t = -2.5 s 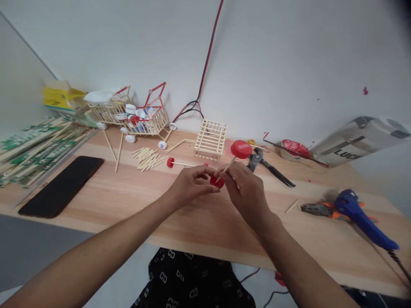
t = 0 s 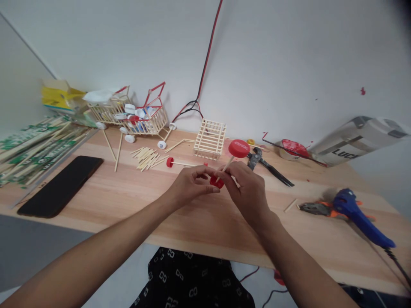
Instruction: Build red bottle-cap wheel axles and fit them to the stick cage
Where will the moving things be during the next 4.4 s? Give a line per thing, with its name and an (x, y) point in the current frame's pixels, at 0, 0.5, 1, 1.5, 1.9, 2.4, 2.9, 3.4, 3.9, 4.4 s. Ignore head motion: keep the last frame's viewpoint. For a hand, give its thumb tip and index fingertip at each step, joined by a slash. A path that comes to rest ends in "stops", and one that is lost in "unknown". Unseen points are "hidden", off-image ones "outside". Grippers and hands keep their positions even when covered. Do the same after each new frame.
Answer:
stick axle with red bottle-cap wheels: (228, 164) (228, 164) (228, 164) (228, 165) (228, 165) (227, 165) (227, 165) (227, 164) (227, 164) (231, 156)
left hand: (220, 191)/(219, 179) (219, 191)/(219, 179) (219, 191)/(219, 179) (219, 191)/(219, 179) (219, 191)/(219, 179) (220, 191)/(219, 179) (219, 191)/(219, 179) (219, 191)/(219, 179) (219, 190)/(219, 178) (222, 184)/(222, 171)
right hand: (221, 173)/(222, 181) (221, 173)/(222, 180) (221, 172)/(223, 181) (221, 172)/(223, 181) (222, 172)/(222, 181) (221, 172)/(223, 181) (221, 173)/(223, 181) (221, 172)/(223, 181) (221, 172)/(225, 181) (225, 163)/(228, 176)

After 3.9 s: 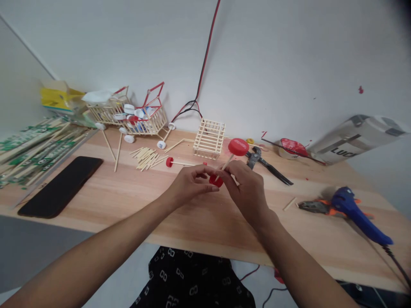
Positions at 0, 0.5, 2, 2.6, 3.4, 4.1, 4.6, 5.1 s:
stick axle with red bottle-cap wheels: (227, 163) (230, 156) (218, 127) stops
left hand: (218, 189)/(218, 177) (221, 183)/(222, 170) (212, 154)/(212, 142) (212, 154)/(210, 142) (212, 155)/(211, 146) stops
right hand: (220, 171)/(224, 181) (224, 163)/(228, 175) (214, 134)/(218, 147) (213, 135)/(214, 147) (211, 137)/(215, 149) stops

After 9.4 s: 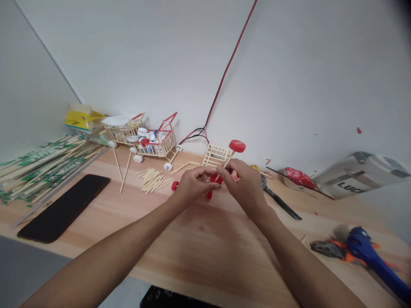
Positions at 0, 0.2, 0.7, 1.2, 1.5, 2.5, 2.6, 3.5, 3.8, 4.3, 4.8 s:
stick axle with red bottle-cap wheels: (227, 163) (226, 162) (226, 162) (228, 164) (237, 175) (244, 189) (244, 188) (237, 192) stops
left hand: (222, 186)/(217, 176) (222, 186)/(217, 178) (222, 186)/(217, 178) (223, 190)/(222, 178) (231, 202)/(231, 188) (238, 211)/(244, 203) (238, 210)/(245, 203) (232, 207)/(235, 204) (229, 207)/(235, 201) (228, 206)/(235, 203) (233, 208)/(235, 204)
right hand: (220, 168)/(225, 177) (220, 169)/(226, 178) (220, 169)/(226, 179) (223, 171)/(227, 181) (232, 179)/(237, 192) (239, 193)/(246, 204) (239, 193)/(247, 204) (234, 195)/(240, 204) stops

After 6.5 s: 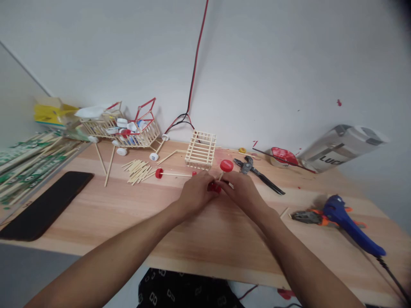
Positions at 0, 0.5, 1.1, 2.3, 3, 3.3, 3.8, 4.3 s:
left hand: (217, 191)/(214, 190) (216, 192)/(215, 188) (216, 191)/(214, 191) (217, 188)/(217, 182) (216, 188)/(212, 186) (219, 188)/(213, 186) (218, 188)/(213, 186) (220, 176)/(222, 173)

